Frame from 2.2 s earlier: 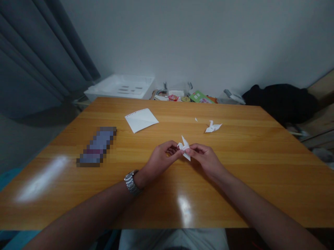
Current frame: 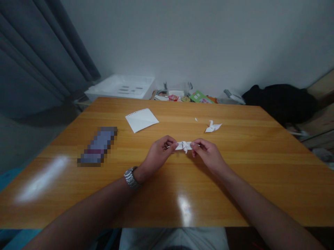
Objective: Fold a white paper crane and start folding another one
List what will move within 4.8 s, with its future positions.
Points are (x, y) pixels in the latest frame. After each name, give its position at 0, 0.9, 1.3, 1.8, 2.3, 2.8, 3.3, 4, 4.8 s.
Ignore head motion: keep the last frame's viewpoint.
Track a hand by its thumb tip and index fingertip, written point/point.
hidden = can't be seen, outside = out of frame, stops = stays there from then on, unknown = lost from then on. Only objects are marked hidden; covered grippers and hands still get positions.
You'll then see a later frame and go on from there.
white paper crane: (185, 146) (185, 147) (188, 151) (187, 149) (184, 150) (182, 151) (182, 151) (182, 151) (183, 154)
left hand: (178, 144)/(176, 146) (180, 146)/(178, 150) (183, 149)/(181, 154) (182, 148)/(179, 153) (184, 151)/(178, 148) (183, 152)/(181, 146) (183, 151)/(180, 147) (182, 150)/(180, 147) (179, 143)/(178, 139)
right hand: (190, 144)/(191, 149) (191, 144)/(192, 149) (189, 149)/(191, 152) (190, 147)/(191, 151) (187, 149)/(189, 153) (187, 150)/(188, 153) stops

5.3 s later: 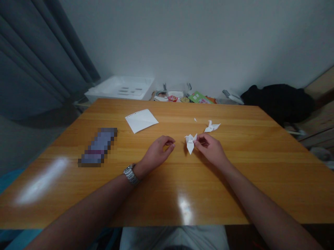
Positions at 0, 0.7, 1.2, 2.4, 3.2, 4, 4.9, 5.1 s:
white paper crane: (190, 142) (201, 131) (198, 127) stops
white sheet of notebook paper: (141, 121) (141, 121) (141, 121) (141, 121) (141, 121) (142, 118) (161, 122) (167, 141)
left hand: (175, 145)/(175, 143) (174, 147)/(175, 148) (174, 147)/(175, 148) (175, 147)/(176, 149) (162, 132)/(164, 131) (144, 127)/(144, 124) (156, 132)/(158, 129) (166, 152)/(166, 151)
right hand: (194, 141)/(196, 142) (205, 132)/(207, 134) (203, 138)/(205, 138) (187, 152)/(181, 140) (186, 155)/(180, 144) (186, 155)/(180, 144) (187, 149)/(182, 141) (191, 143)/(186, 139)

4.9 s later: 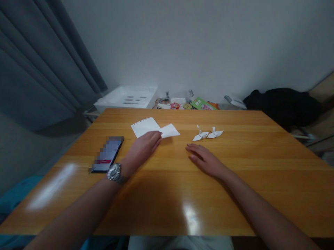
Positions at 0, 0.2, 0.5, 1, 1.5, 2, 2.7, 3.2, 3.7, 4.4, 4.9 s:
white sheet of notebook paper: (165, 132) (172, 149) (176, 155) (177, 157) (178, 157) (177, 157) (178, 158) (179, 155) (179, 155) (181, 157) (180, 160)
left hand: (162, 140)/(163, 137) (171, 159)/(171, 158) (175, 168)/(177, 170) (177, 159)/(173, 145) (176, 160)/(174, 146) (170, 157)/(166, 143) (177, 175)/(179, 154) (178, 170)/(179, 155) (177, 168)/(180, 159) (177, 158)/(174, 149) (176, 160)/(174, 152)
right hand: (191, 157)/(186, 149) (195, 150)/(190, 146) (190, 152)/(184, 146) (181, 159)/(178, 147) (182, 158)/(182, 143) (185, 158)/(185, 144) (187, 158)/(183, 145) (188, 166)/(184, 165) (189, 166)/(189, 167) (189, 157)/(188, 155) (187, 160)/(184, 150)

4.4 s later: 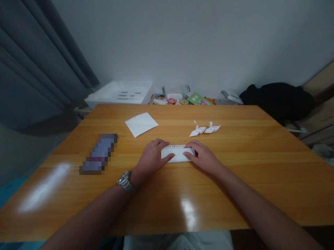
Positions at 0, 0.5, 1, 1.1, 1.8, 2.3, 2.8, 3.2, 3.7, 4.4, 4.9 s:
left hand: (173, 154)/(170, 145) (172, 156)/(171, 149) (172, 153)/(173, 148) (172, 153)/(172, 147) (173, 151)/(173, 148) (173, 152)/(173, 149) (174, 152)/(174, 150) stops

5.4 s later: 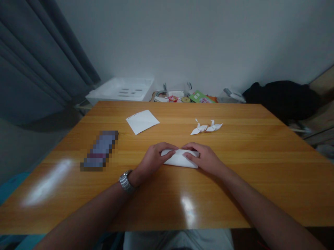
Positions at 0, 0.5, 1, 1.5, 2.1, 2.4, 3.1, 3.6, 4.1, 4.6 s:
white sheet of notebook paper: (180, 158) (182, 165) (183, 152) (184, 152) (184, 150) (182, 154) (182, 157) (182, 156) (181, 156) (181, 159)
left hand: (175, 152)/(177, 150) (179, 157)/(182, 154) (177, 148)/(175, 149) (177, 148)/(175, 148) (171, 142)/(175, 147) (172, 143)/(171, 146) (174, 145)/(173, 149) (174, 146)/(173, 151) (174, 145)/(172, 150) (172, 144)/(170, 149)
right hand: (185, 154)/(182, 151) (183, 158)/(181, 162) (187, 148)/(185, 152) (188, 147)/(186, 151) (188, 146)/(187, 150) (185, 148)/(184, 153) (186, 150)/(186, 155) (185, 149)/(187, 155) (185, 150)/(186, 155) (184, 153)/(183, 157)

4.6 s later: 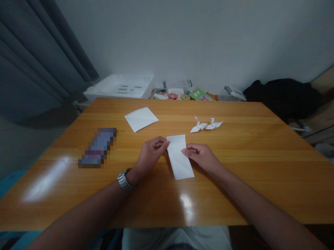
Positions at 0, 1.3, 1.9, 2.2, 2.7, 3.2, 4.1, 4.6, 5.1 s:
white sheet of notebook paper: (180, 157) (182, 150) (180, 148) (180, 147) (182, 153) (183, 155) (179, 166) (178, 168) (178, 162)
left hand: (171, 142)/(168, 147) (177, 151)/(175, 155) (176, 149)/(173, 153) (175, 147)/(172, 152) (177, 151)/(173, 156) (177, 152)/(174, 158) (174, 147)/(174, 145) (174, 147)/(173, 148) (171, 141)/(171, 141)
right hand: (182, 151)/(182, 155) (186, 145)/(186, 150) (186, 147)/(184, 150) (185, 148)/(186, 154) (190, 142)/(190, 147) (192, 140)/(191, 147) (185, 147)/(185, 155) (181, 153)/(183, 160) (181, 153)/(186, 162)

